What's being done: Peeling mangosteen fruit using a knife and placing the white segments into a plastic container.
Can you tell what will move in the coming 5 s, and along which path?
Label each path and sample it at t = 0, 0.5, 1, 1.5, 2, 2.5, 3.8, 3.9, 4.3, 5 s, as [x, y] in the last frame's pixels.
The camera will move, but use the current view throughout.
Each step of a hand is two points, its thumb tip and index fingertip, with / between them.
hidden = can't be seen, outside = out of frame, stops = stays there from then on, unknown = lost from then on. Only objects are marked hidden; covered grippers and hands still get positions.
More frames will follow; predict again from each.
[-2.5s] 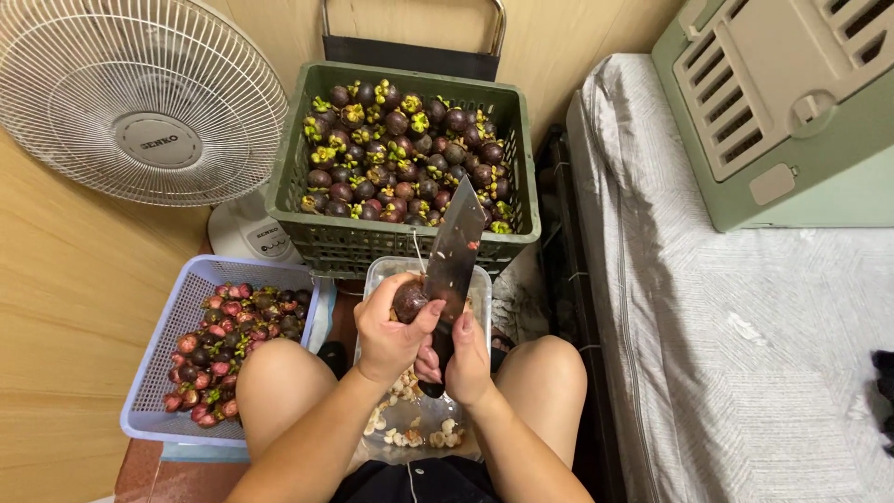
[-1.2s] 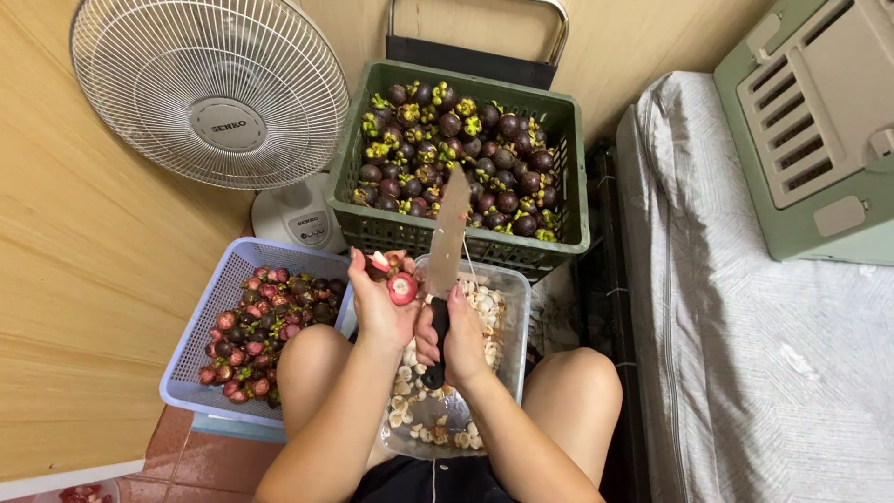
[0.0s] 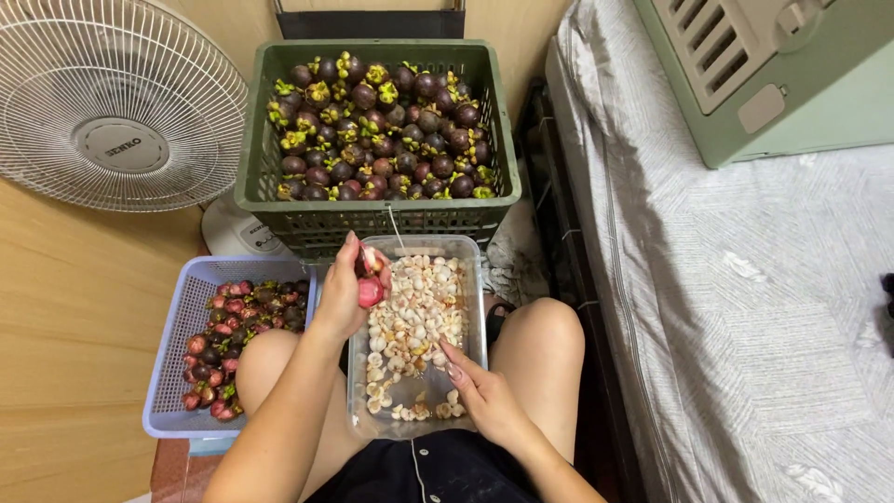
large kitchen knife with black handle: [434, 340] [433, 349] [437, 349] [445, 342] [442, 342] [451, 363] [441, 267] [444, 266] [439, 262] [162, 261]
dark purple mangosteen: [370, 277] [378, 293] [378, 298] [384, 303] hidden hidden hidden hidden hidden hidden
dark purple mangosteen: hidden hidden hidden hidden hidden hidden [412, 282] [413, 284] [388, 288] [117, 353]
left hand: [349, 236]/[381, 261] [374, 263]/[397, 285] [373, 274]/[400, 279] [381, 281]/[404, 282] [271, 289]/[251, 266] [394, 186]/[397, 168] [444, 315]/[422, 257] [448, 310]/[424, 258] [430, 303]/[398, 258] [45, 373]/[116, 339]
right hand: [451, 370]/[444, 342] [452, 380]/[437, 356] [456, 378]/[442, 348] [462, 365]/[447, 349] [466, 370]/[449, 350] [473, 359]/[460, 337] [462, 308]/[413, 304] [467, 303]/[417, 299] [471, 285]/[415, 320] [203, 250]/[211, 317]

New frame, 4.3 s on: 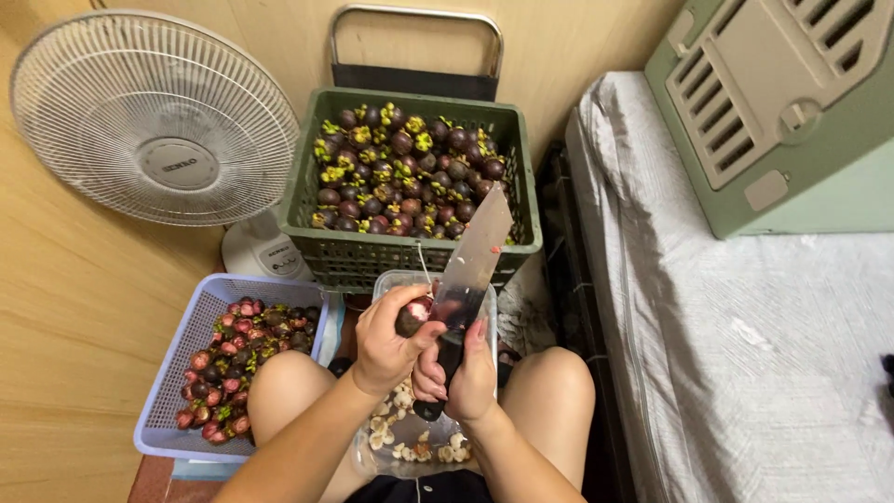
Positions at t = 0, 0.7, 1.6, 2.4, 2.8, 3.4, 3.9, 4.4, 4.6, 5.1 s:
large kitchen knife with black handle: [460, 296] [203, 272] [449, 370] [443, 387] [451, 388] [486, 382] [530, 393] [447, 286] [455, 291] [467, 293]
dark purple mangosteen: [413, 316] [142, 357] [391, 313] [374, 322] [390, 327] hidden hidden hidden hidden hidden
left hand: [452, 333]/[424, 289] [73, 369]/[143, 343] [404, 334]/[404, 280] [391, 352]/[399, 293] [405, 358]/[415, 303] [401, 232]/[390, 218] [484, 236]/[472, 222] [416, 286]/[440, 276] [451, 326]/[436, 281] [452, 307]/[426, 276]
right hand: [488, 321]/[432, 349] [241, 266]/[238, 330] [466, 393]/[450, 376] [462, 408]/[447, 387] [470, 407]/[453, 392] [504, 408]/[490, 382] [543, 409]/[517, 397] [469, 318]/[430, 307] [469, 337]/[427, 327] [483, 331]/[433, 314]

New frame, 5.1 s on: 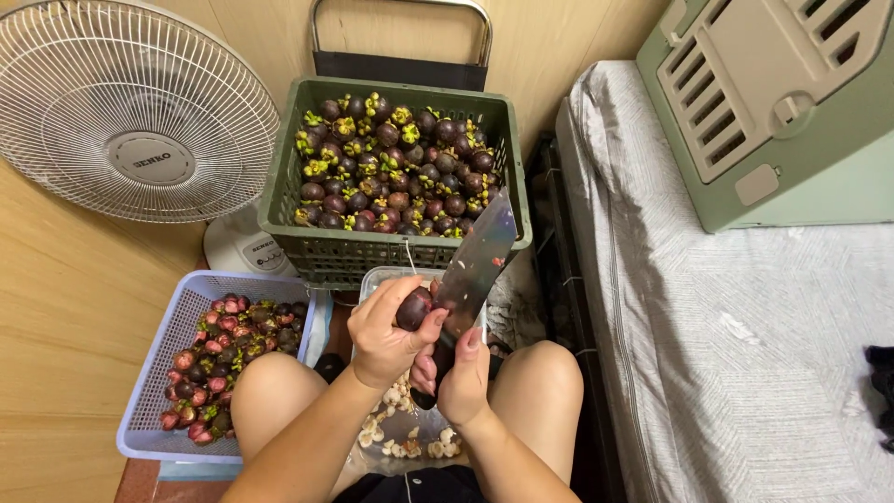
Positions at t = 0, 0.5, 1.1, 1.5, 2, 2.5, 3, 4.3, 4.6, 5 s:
large kitchen knife with black handle: [464, 293] [391, 271] [264, 322] [417, 370] [433, 373] [433, 380] [438, 389] [431, 421] [486, 387] [442, 326]
dark purple mangosteen: [415, 307] [327, 297] [161, 346] [351, 307] [369, 306] [374, 326] [374, 320] hidden hidden hidden
dark purple mangosteen: hidden hidden hidden hidden hidden hidden hidden [475, 148] [444, 137] [409, 331]
left hand: [449, 308]/[422, 277] [295, 285]/[323, 271] [164, 340]/[153, 320] [374, 336]/[372, 292] [392, 330]/[382, 293] [393, 361]/[389, 321] [402, 341]/[384, 305] [481, 189]/[489, 160] [451, 137]/[446, 121] [404, 350]/[410, 317]
right hand: [480, 333]/[429, 314] [423, 280]/[370, 302] [290, 327]/[264, 330] [444, 392]/[422, 371] [457, 394]/[441, 372] [455, 397]/[438, 381] [457, 399]/[435, 389] [470, 424]/[458, 402] [500, 466]/[477, 448] [465, 359]/[433, 364]

